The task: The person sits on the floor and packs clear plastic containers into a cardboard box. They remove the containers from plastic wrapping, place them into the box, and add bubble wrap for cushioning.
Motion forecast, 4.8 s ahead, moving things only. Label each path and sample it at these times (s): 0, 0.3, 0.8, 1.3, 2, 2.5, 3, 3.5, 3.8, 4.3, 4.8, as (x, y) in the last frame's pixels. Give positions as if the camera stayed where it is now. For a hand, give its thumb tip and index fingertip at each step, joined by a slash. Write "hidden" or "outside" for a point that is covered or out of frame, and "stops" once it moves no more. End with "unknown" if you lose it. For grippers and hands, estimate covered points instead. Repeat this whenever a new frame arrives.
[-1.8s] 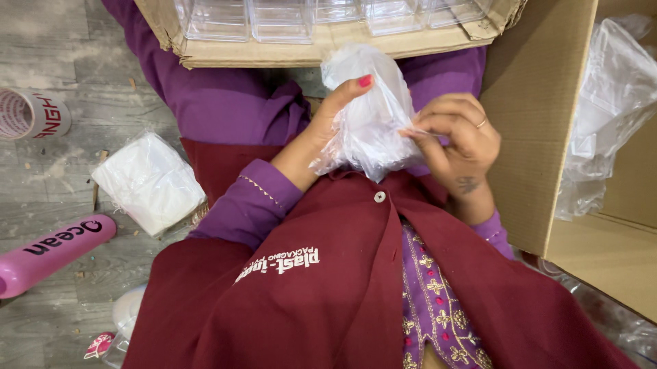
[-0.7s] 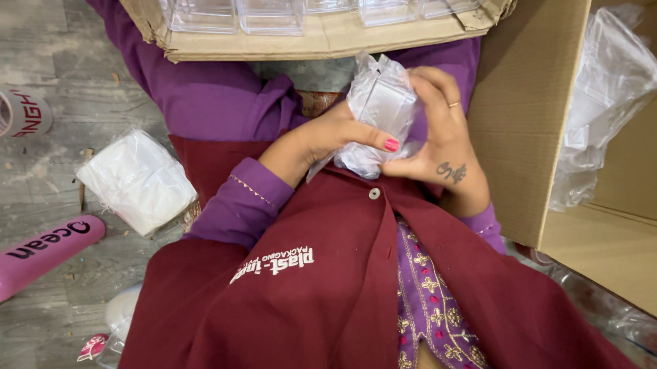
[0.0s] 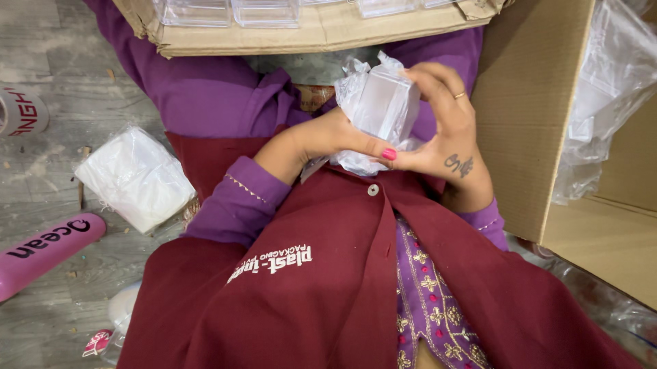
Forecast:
clear plastic container in a thin bag: (386, 107) (417, 90) (531, 50) (599, 25) hidden hidden hidden hidden hidden hidden hidden
bunch of thin clear plastic bags: (354, 156) (368, 135) (338, 123) (316, 132) (313, 145) stops
left hand: (387, 155)/(404, 105) (397, 142)/(402, 98) (356, 101)/(359, 83) (334, 106)/(335, 99) (329, 108)/(323, 110) (330, 107)/(325, 109) (328, 105)/(324, 105) stops
right hand: (380, 148)/(411, 79) (388, 134)/(443, 57) unknown

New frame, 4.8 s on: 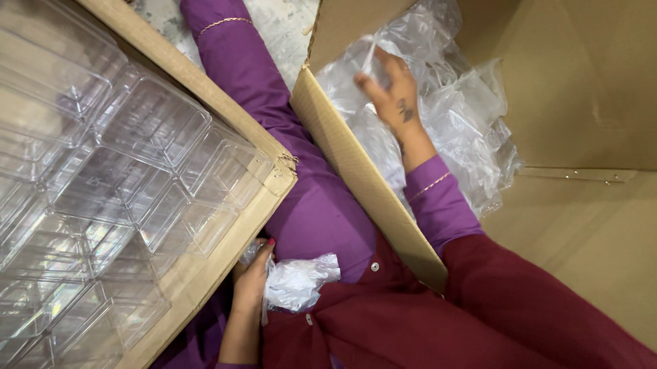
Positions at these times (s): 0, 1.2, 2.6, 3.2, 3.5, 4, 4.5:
bunch of thin clear plastic bags: (293, 281) (289, 269) (291, 265) (287, 271) (304, 261) (265, 92) (255, 96)
left hand: (270, 243)/(268, 244) (270, 243)/(273, 243) (273, 243)/(275, 242) (271, 241)/(270, 240) (310, 247)/(300, 230) (326, 120)/(326, 111) (326, 103)/(327, 64)
right hand: (359, 75)/(375, 42) (361, 85)/(405, 76) (380, 61)/(369, 64) (375, 48)/(374, 52) (358, 67)/(363, 75) (360, 58)/(357, 62) (338, 82)/(356, 79)

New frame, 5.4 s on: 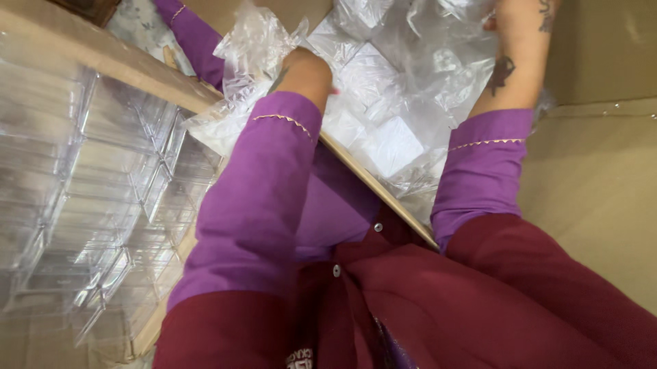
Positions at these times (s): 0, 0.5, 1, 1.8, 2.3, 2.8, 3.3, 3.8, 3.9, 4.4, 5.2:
bunch of thin clear plastic bags: (244, 82) (211, 57) (211, 108) (259, 139) (259, 138) (264, 133) (256, 134) (247, 139) stops
clear plastic container in a thin bag: hidden hidden hidden hidden (349, 37) (327, 36) hidden hidden hidden hidden hidden
left hand: (314, 86)/(315, 46) (315, 60)/(333, 37) (312, 28)/(319, 22) (321, 86)/(301, 67) (326, 85)/(302, 54) (328, 75)/(307, 60) (322, 81)/(306, 51) (311, 78)/(297, 65) (310, 74)/(292, 64) stops
right hand: (473, 19)/(508, 14) (451, 27)/(477, 26) outside/(402, 3) (307, 64)/(322, 26) (319, 16)/(292, 37) (340, 83)/(307, 11) (307, 79)/(304, 39) (296, 79)/(283, 62) (303, 84)/(303, 84) (338, 62)/(355, 37) (338, 85)/(365, 56)

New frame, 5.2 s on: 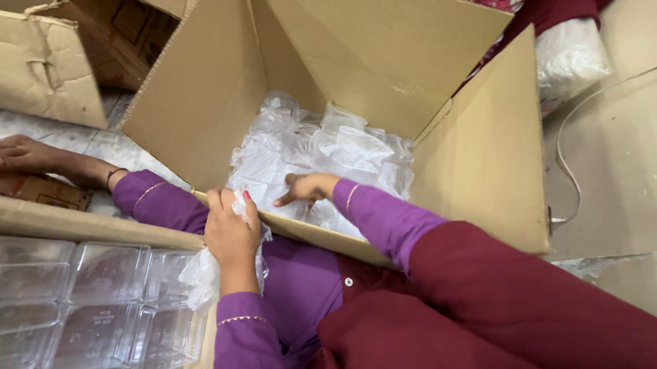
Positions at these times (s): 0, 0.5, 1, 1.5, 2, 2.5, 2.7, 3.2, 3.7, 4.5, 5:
bunch of thin clear plastic bags: (216, 261) (215, 263) (212, 262) (211, 264) (216, 261) (217, 264) (216, 261) (215, 263) (214, 261) (226, 251) (226, 254)
clear plastic container in a thin bag: (352, 144) (355, 143) (344, 128) (343, 130) (341, 128) (339, 128) (338, 114) (313, 113) hidden hidden hidden
clear plastic container in a thin bag: hidden hidden hidden hidden hidden (340, 170) (340, 170) (343, 171) (327, 126) hidden hidden
left hand: (248, 195)/(234, 195) (248, 195)/(234, 195) (247, 195)/(233, 192) (246, 195)/(232, 194) (250, 194)/(235, 192) (253, 191)/(237, 190) (253, 192)/(237, 190) (252, 191)/(237, 192) (256, 193)/(237, 189) (267, 189)/(244, 181) (273, 192)/(248, 182)
right hand: (276, 204)/(287, 181) (322, 186)/(314, 145) (296, 149)/(303, 130) (288, 200)/(278, 153) (323, 157)/(335, 120) (332, 152)/(356, 112) (332, 138)/(354, 99) (343, 187)/(327, 160) (327, 147)/(328, 108) (306, 147)/(295, 115) (291, 148)/(294, 114)

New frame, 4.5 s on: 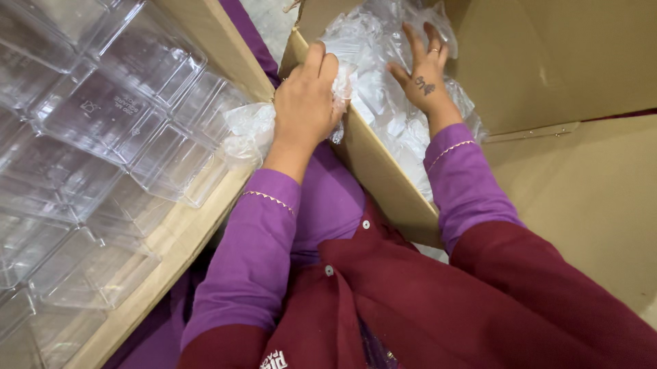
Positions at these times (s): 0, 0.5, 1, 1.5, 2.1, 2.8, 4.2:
bunch of thin clear plastic bags: (267, 123) (265, 125) (265, 124) (256, 126) (272, 188) (210, 238) (234, 230)
left hand: (345, 89)/(332, 64) (348, 97)/(335, 67) (349, 87)/(334, 61) (338, 84)/(322, 61) (317, 140)/(304, 122) (202, 216)/(173, 197) (233, 215)/(210, 198)
right hand: (389, 70)/(406, 28) (376, 59)/(402, 25) (407, 94)/(420, 45) (381, 165)/(355, 148) (330, 148)/(315, 114) (196, 87)/(197, 43) (248, 181)/(241, 184)

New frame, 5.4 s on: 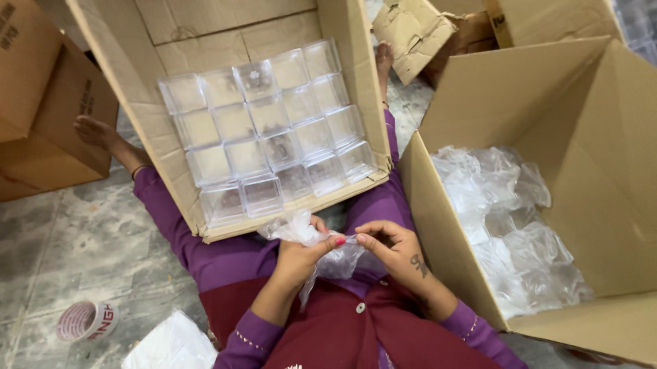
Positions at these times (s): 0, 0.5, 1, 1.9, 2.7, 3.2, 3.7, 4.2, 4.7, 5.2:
bunch of thin clear plastic bags: (316, 246) (317, 249) (318, 235) (318, 244) (288, 257) (295, 262) (297, 262) (308, 259) (296, 247) (296, 248)
left hand: (338, 239)/(324, 230) (337, 239)/(335, 228) (332, 223)/(333, 223) (320, 243)/(323, 235) (298, 243)/(290, 227) (297, 242)/(306, 246) (305, 249)/(298, 238) (283, 241)/(297, 245) (256, 218)/(259, 230) (263, 221)/(259, 224)
right hand: (362, 241)/(360, 231) (357, 241)/(353, 233) (352, 229)/(347, 226) (356, 248)/(351, 223) (319, 229)/(319, 227) (320, 241)/(327, 248) (323, 242)/(318, 234) (326, 233)/(332, 238) (309, 218)/(313, 223) (288, 223)/(288, 211)

